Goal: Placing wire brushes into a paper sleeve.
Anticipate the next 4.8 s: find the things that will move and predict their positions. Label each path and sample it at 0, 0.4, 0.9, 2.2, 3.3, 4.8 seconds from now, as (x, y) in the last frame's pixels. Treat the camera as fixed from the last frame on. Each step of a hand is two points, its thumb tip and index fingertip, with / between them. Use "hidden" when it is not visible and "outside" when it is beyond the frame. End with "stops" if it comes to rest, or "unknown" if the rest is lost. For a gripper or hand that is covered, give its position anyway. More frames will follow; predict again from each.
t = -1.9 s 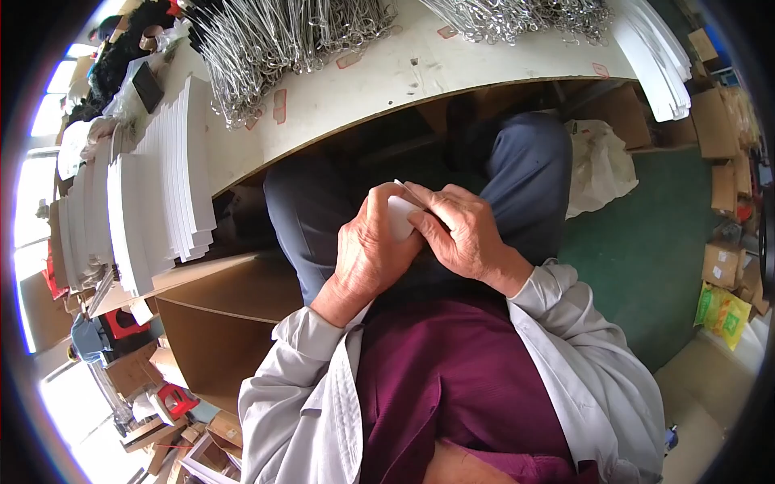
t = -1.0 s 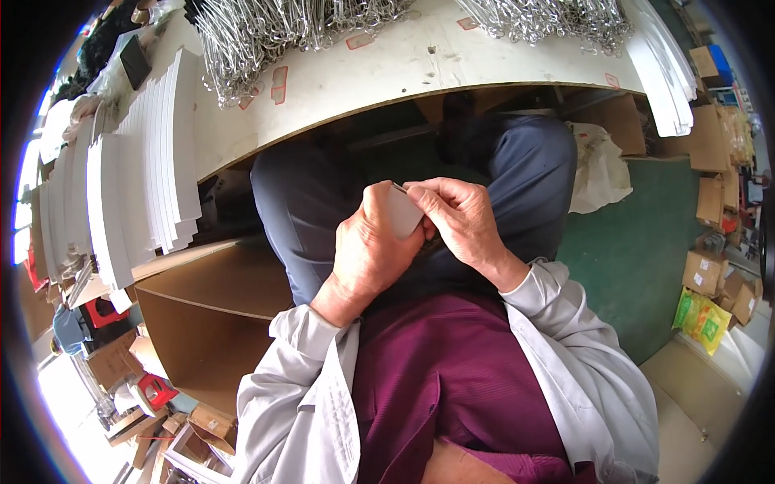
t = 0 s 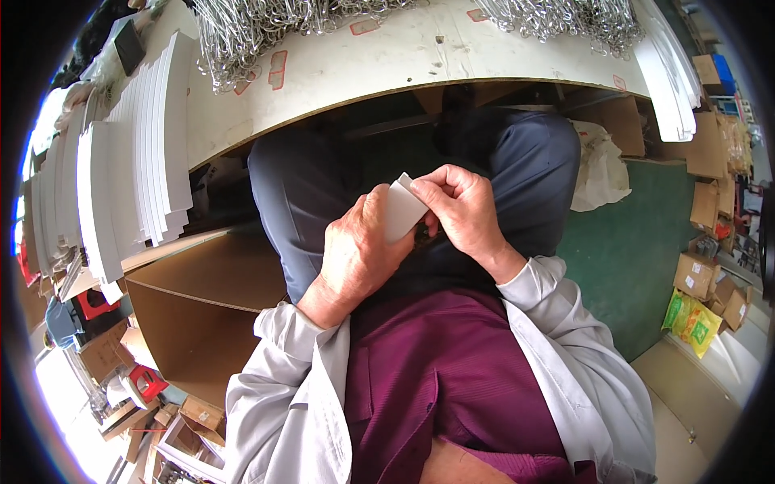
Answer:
long white paper sleeve: (401, 211) (398, 206) (394, 207) (304, 80) (301, 59) (361, 38)
left hand: (406, 225)/(389, 190) (409, 222)/(390, 182) (405, 223)/(384, 178) (295, 124)/(283, 73) (289, 5)/(287, 5) unknown
right hand: (414, 184)/(417, 191) (412, 192)/(409, 181) (401, 214)/(404, 171) (429, 64)/(441, 27) (409, 64)/(427, 35) (277, 18)/outside

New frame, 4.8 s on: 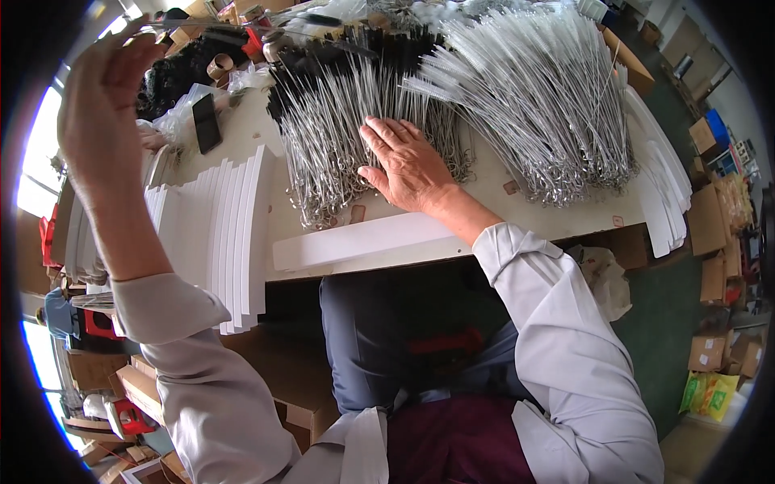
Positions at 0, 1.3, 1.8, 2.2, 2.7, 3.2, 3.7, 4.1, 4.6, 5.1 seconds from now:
bunch of black-bristled wire brushes: (200, 24) (470, 233) (497, 280) (528, 285) (619, 246) (622, 164) (608, 159) (596, 157) (600, 159) (579, 135)
bunch of white-bristled wire brushes: hidden hidden hidden hidden hidden hidden hidden hidden (551, 113) (533, 59)
left hand: (103, 57)/(126, 36) (419, 158)/(423, 166) (499, 253)/(512, 226) (490, 287)/(485, 287) (552, 293)/(541, 303) (594, 201)/(582, 205) (596, 161)/(578, 169) (589, 159)/(576, 171) (574, 154)/(572, 160) (532, 122)/(534, 127)
right hand: (362, 170)/(368, 126) (495, 274)/(470, 284) (530, 300)/(523, 300) (544, 288)/(547, 284) (607, 255)/(580, 251) (618, 169)/(608, 180) (605, 168)/(592, 170) (598, 174)/(585, 181) (599, 181)/(580, 188) (579, 113)/(563, 123)

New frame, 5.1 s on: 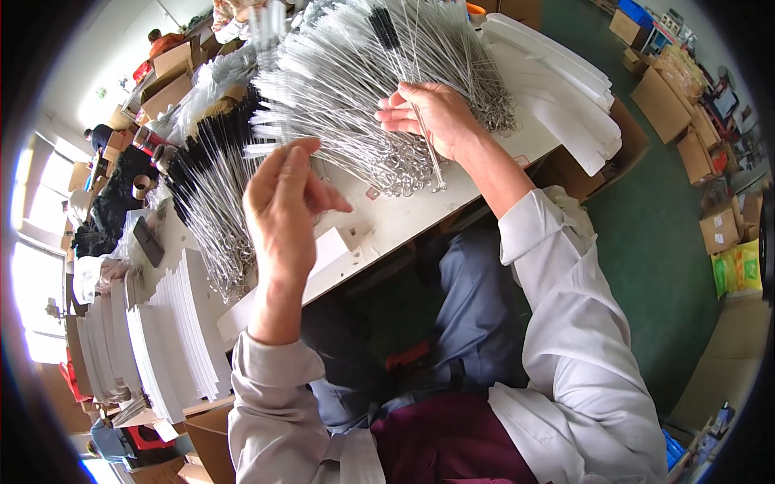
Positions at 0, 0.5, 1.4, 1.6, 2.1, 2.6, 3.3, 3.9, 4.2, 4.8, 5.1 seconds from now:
long white paper sleeve: (303, 269) (303, 269) (303, 269) (303, 269) (303, 269) (303, 269) (303, 269) (303, 269) (295, 273) (196, 285) (222, 293)
bunch of black-bristled wire brushes: (413, 103) (378, 133) (381, 292) (381, 294) (378, 307) (381, 307) (387, 306) (398, 295) (410, 282) (400, 294) (379, 342)
bunch of white-bristled wire brushes: (274, 91) (321, 273) (373, 314) (375, 318) (376, 332) (378, 326) (382, 319) (399, 302) (411, 288) (400, 301) (382, 348)
left hand: (298, 149)/(321, 143) (302, 296)/(323, 306) (303, 310)/(312, 299) (299, 308)/(304, 305) (319, 317)/(321, 331) (308, 309)/(308, 310) (295, 294)/(296, 294) (323, 319)/(308, 307) (306, 302)/(274, 271) (205, 282)/(216, 279) (185, 272)/(203, 259)
right hand: (400, 82)/(389, 103) (390, 161)/(396, 165) (391, 304)/(403, 321) (393, 308)/(404, 325) (392, 321)/(403, 336) (397, 322)/(404, 336) (402, 323)/(409, 331) (413, 311)/(418, 325) (429, 295)/(430, 315) (418, 313)/(423, 328) (399, 357)/(408, 367)

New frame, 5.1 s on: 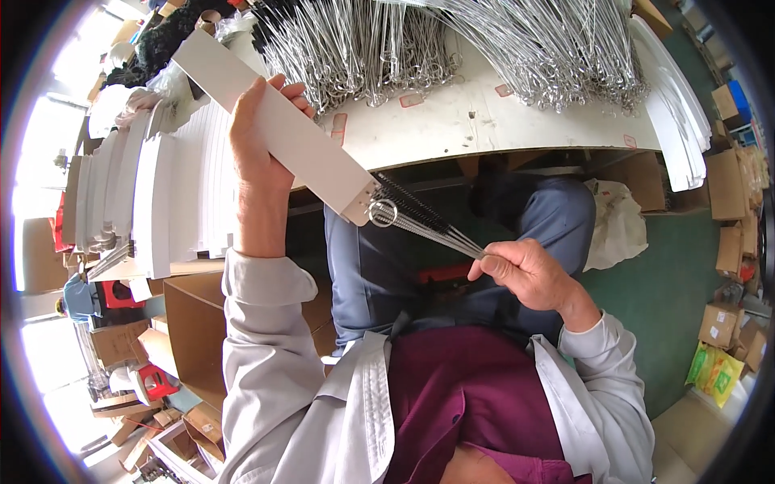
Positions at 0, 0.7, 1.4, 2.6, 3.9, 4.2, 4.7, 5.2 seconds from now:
long white paper sleeve: (281, 129) (300, 150) (302, 184) (398, 244) (411, 253) (411, 255) (415, 254) (421, 253)
bunch of black-bristled wire brushes: (460, 238) (457, 232) (417, 214) (441, 220) (441, 229) hidden hidden hidden
bunch of white-bristled wire brushes: (460, 247) (458, 239) (433, 223) (451, 221) (451, 224) (452, 232) stops
left hand: (257, 80)/(281, 78) (278, 107)/(305, 103) (265, 159)/(294, 154) (407, 263)/(405, 216) (415, 269)/(404, 228) (414, 273)/(409, 230) (417, 273)/(410, 232) (429, 270)/(415, 235)
right hand: (481, 262)/(477, 278) (476, 251)/(478, 267) (459, 242)/(469, 230) (461, 203)/(456, 210) (476, 214)/(462, 209) (474, 218)/(462, 218) (454, 226)/(458, 218) (446, 239)/(443, 223)

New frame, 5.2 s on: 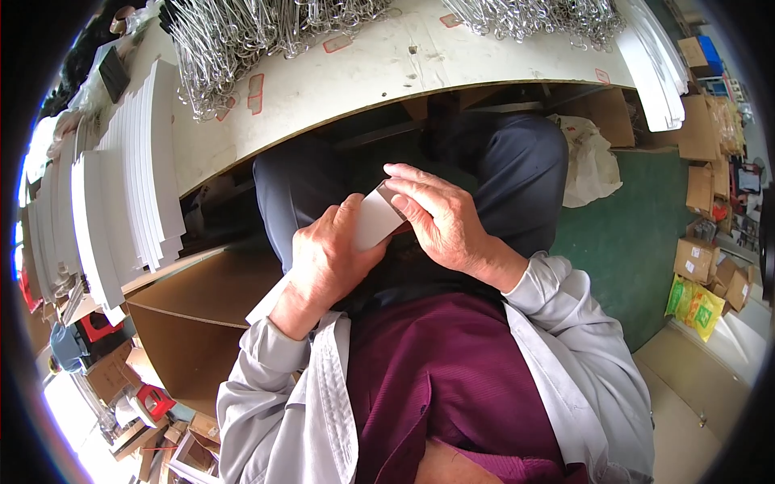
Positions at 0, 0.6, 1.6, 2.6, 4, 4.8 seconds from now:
long white paper sleeve: (366, 226) (367, 217) (375, 218) (378, 215) (381, 220) (371, 215)
left hand: (384, 234)/(362, 197) (385, 232)/(357, 189) (392, 240)/(372, 178) (396, 228)/(370, 181) (394, 232)/(369, 195) (386, 227)/(361, 187)
right hand: (398, 197)/(392, 179) (408, 192)/(403, 163) (405, 210)/(384, 208) (401, 205)/(394, 188) (392, 192)/(403, 205) (378, 216)/(374, 177)

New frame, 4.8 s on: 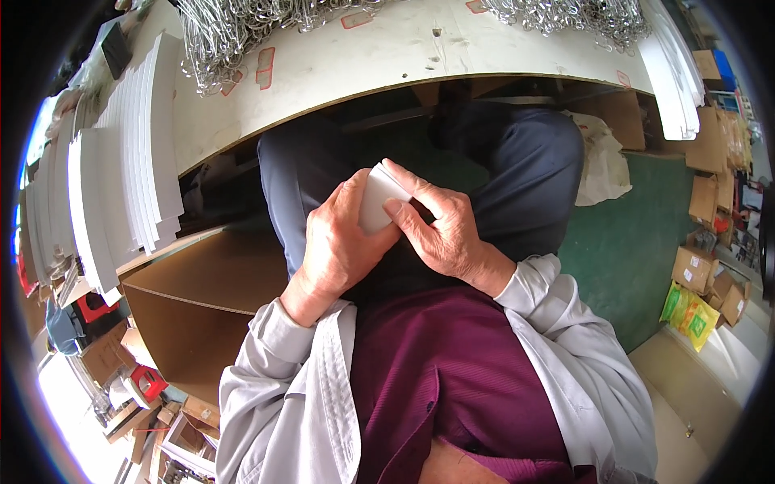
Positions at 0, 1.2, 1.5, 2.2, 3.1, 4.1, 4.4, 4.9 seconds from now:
long white paper sleeve: (380, 202) (101, 198) (93, 192) hidden hidden hidden hidden hidden
long white paper sleeve: hidden hidden hidden hidden (654, 78) (676, 190) (467, 46) (336, 128)
left hand: (395, 215)/(371, 172) (106, 211)/(98, 208) (101, 191)/(92, 192) (199, 101)/(194, 90) (194, 102)/(178, 90) (206, 101)/(184, 83) (401, 165)/(416, 123) (393, 152)/(415, 78)
right hand: (388, 204)/(386, 162) (385, 59)/(383, 54) (386, 62)/(385, 58) (540, 62)/(544, 57) (649, 118)/(674, 110) (606, 224)/(626, 221) (546, 180)/(589, 139) (456, 159)/(449, 95)

